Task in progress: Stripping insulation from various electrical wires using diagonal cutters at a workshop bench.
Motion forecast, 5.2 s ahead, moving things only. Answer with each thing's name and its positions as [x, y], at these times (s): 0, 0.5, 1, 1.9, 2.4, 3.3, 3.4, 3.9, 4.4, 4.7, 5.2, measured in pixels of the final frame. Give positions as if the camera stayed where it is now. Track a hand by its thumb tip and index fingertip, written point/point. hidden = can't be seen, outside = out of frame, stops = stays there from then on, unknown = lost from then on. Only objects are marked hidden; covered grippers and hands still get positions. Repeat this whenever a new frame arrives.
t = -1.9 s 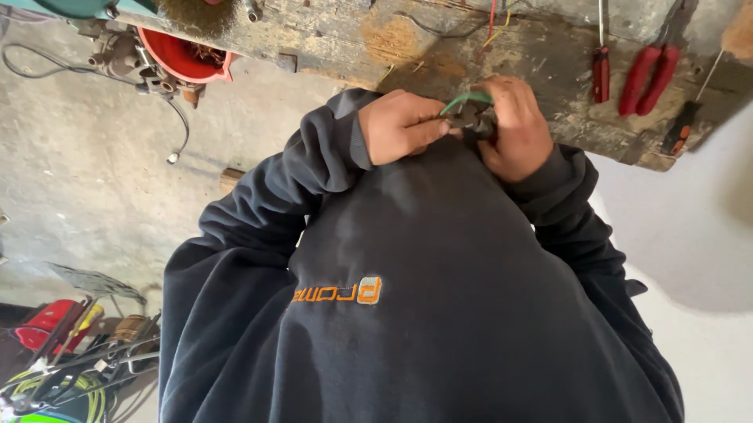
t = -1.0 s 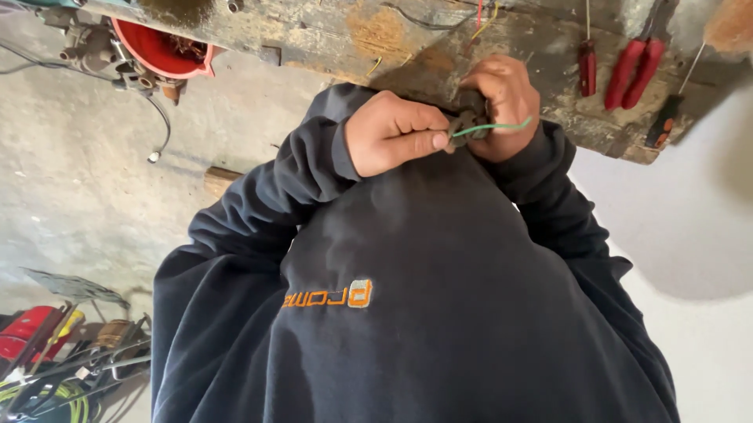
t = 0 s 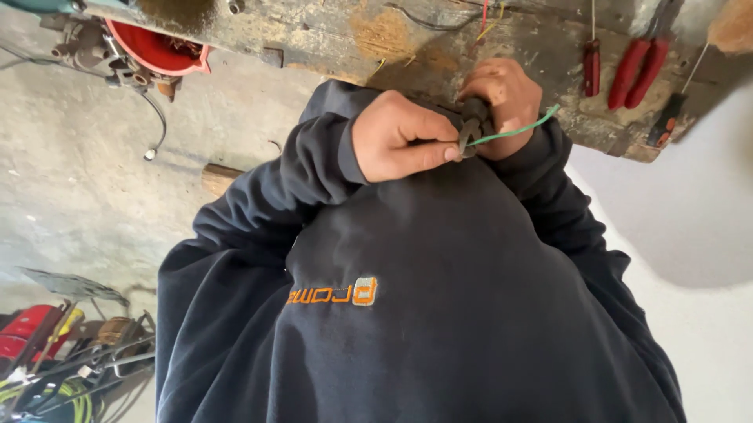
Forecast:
diagonal cutters with red and black handles: [473, 122] [478, 130] [477, 132] [503, 122] [487, 163] [536, 174] [544, 184] [516, 121] [486, 140] [487, 141] [497, 148]
green insulated copper wire: [488, 137] [494, 154] [494, 157] [503, 132] [506, 149] [469, 186] [470, 198] [464, 142] [516, 136] [511, 137] [497, 144]
left hand: [451, 159]/[454, 159] [453, 166]/[458, 146] [453, 166]/[457, 149] [445, 171]/[430, 161] [452, 234]/[420, 208] [419, 234]/[383, 213] [394, 236]/[364, 215] [437, 236]/[397, 206] [466, 236]/[437, 207] [468, 240]/[437, 207] [452, 234]/[414, 201]
right hand: [449, 117]/[468, 95] [447, 132]/[473, 94] [459, 125]/[479, 102] [474, 130]/[485, 109] [464, 182]/[461, 139] [467, 182]/[496, 165] [486, 176]/[528, 163] [483, 134]/[500, 83] [472, 157]/[454, 99] [470, 154]/[449, 107] [470, 153]/[480, 127]

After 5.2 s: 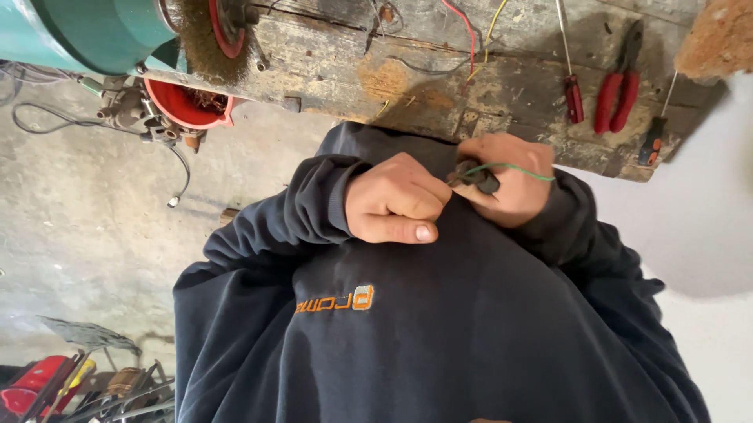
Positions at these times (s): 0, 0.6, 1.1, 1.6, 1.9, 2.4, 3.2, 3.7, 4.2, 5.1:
diagonal cutters with red and black handles: [475, 176] [469, 195] [473, 189] [491, 187] [576, 176] [460, 133] [475, 131] [523, 97] [525, 124] [428, 166]
green insulated copper wire: [471, 172] [461, 198] [452, 198] [453, 201] [316, 200] [363, 102] [333, 124] [242, 138] [271, 145] [376, 169]
left hand: [432, 246]/[400, 221] [405, 245]/[377, 230] [392, 240]/[366, 229] [386, 243]/[363, 233] [340, 235]/[325, 221] [369, 110]/[361, 138] [359, 125]/[339, 128] [248, 130]/[256, 137] unknown
right hand: [453, 182]/[459, 159] [435, 211]/[453, 189] [438, 211]/[457, 185] [452, 213]/[475, 182] [544, 170]/[561, 171] [446, 147]/[453, 131] [458, 156]/[452, 136] [507, 120]/[505, 103] [509, 138]/[504, 117] [403, 172]/[404, 145]

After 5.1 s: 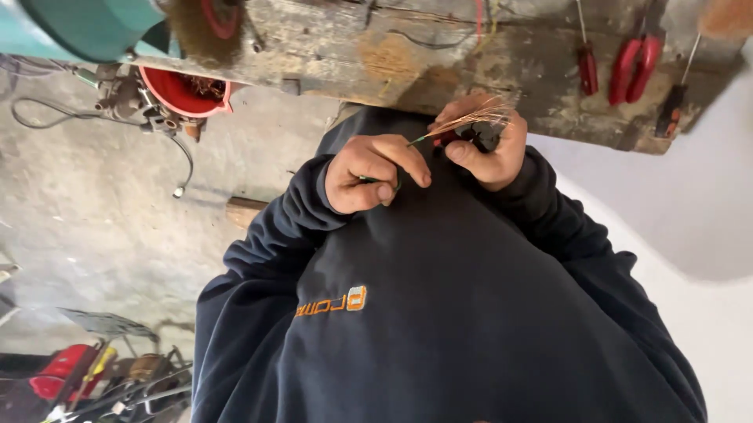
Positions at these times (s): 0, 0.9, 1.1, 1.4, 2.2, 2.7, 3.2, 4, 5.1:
diagonal cutters with red and black handles: [476, 134] [516, 133] [548, 113] [537, 108] [493, 142] [542, 125] [537, 115] [469, 129] [467, 125]
green insulated copper wire: [421, 139] [448, 118] [464, 118] [485, 92] [438, 106] [469, 126] [455, 119] [460, 105] [466, 124]
left hand: [389, 191]/[382, 196] [379, 109]/[383, 107] [368, 126]/[373, 115] [421, 126]/[436, 94] [404, 77]/[414, 70] [416, 143]/[409, 120] [429, 134]/[438, 116] [437, 122]/[435, 137] [438, 142]/[440, 151]
right hand: [447, 142]/[447, 111] [495, 136]/[497, 123] [541, 113]/[543, 99] [532, 100]/[534, 88] [461, 150]/[476, 141] [510, 124]/[515, 115] [511, 124]/[505, 105] [471, 145]/[464, 104] [453, 128]/[459, 99]

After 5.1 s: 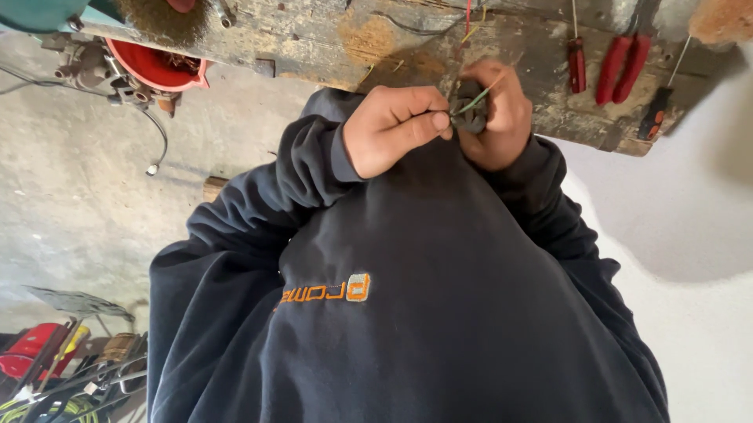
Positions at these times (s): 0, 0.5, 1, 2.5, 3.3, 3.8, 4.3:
diagonal cutters with red and black handles: [471, 106] [468, 106] [466, 111] [468, 120] [460, 123] [463, 125] [460, 173]
green insulated copper wire: [473, 103] [470, 125] [472, 131] [479, 139] [476, 123] [454, 103] [455, 153]
left hand: [442, 121]/[443, 132] [442, 132]/[448, 145] [443, 139]/[444, 158] [446, 160]/[443, 163] [436, 139]/[439, 129] [437, 146]/[428, 133] [463, 244]/[451, 226]
right hand: [455, 109]/[464, 77] [442, 105]/[460, 66] [440, 113]/[460, 66] [445, 105]/[460, 73] [438, 129]/[451, 84] [447, 139]/[451, 114] [454, 205]/[439, 173]

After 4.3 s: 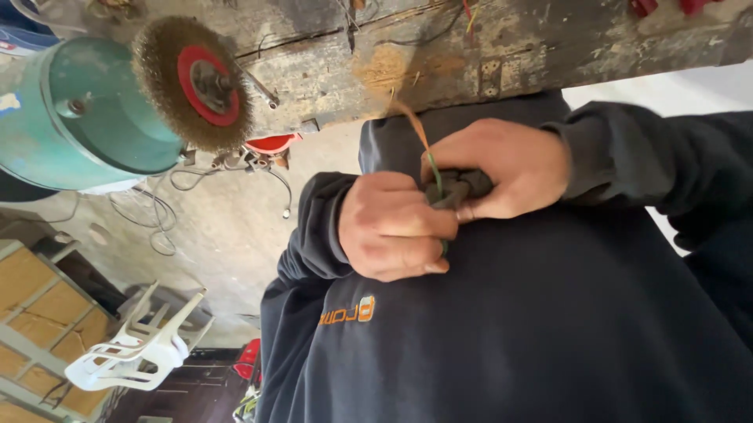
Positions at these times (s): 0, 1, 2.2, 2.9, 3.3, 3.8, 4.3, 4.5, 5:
diagonal cutters with red and black handles: [459, 186] [490, 180] [462, 191] [554, 77] [489, 79] [521, 48] [468, 68] stops
green insulated copper wire: [435, 174] [481, 211] [456, 186] [355, 181] [317, 142] [356, 156] [410, 152] [435, 178] [465, 189]
left hand: [449, 266]/[433, 252] [412, 277]/[396, 261] [425, 320]/[399, 285] [269, 277]/[300, 261] [277, 213]/[299, 209] [263, 196]/[289, 188] [332, 179]/[349, 179] [360, 187]/[374, 190] [395, 213]/[397, 218]
right hand: [460, 219]/[436, 192] [461, 216]/[468, 173] [459, 223]/[433, 193] [509, 108]/[539, 89] [474, 98]/[457, 75] [489, 71]/[477, 42] [415, 157]/[410, 124] [434, 175]/[453, 157] [473, 188]/[512, 171]

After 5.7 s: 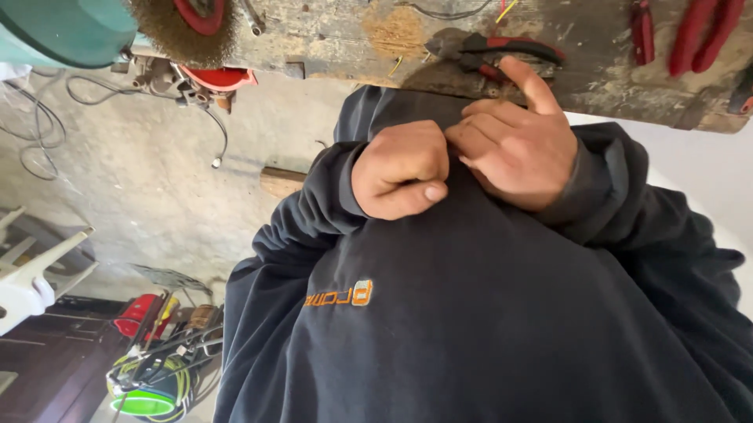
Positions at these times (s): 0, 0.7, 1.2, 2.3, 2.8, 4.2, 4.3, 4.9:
diagonal cutters with red and black handles: [492, 54] [492, 54] [492, 54] [478, 109] [449, 99] [464, 158] [466, 162] [469, 162]
green insulated copper wire: [451, 153] [476, 188] [377, 149] [462, 88] [446, 85] [460, 172] [459, 178] [455, 186]
left hand: [433, 191]/[414, 188] [434, 222]/[423, 213] [205, 158]/[265, 170] [429, 287]/[400, 216] [412, 271]/[393, 205] [358, 270]/[361, 229] [344, 259]/[352, 224] [330, 271]/[337, 227]
right hand: [454, 148]/[452, 129] [490, 192]/[498, 179] [568, 121]/[579, 120] [476, 130]/[437, 77] [449, 129]/[415, 63] [442, 172]/[447, 148] [438, 173]/[448, 150] [440, 174]/[456, 151]

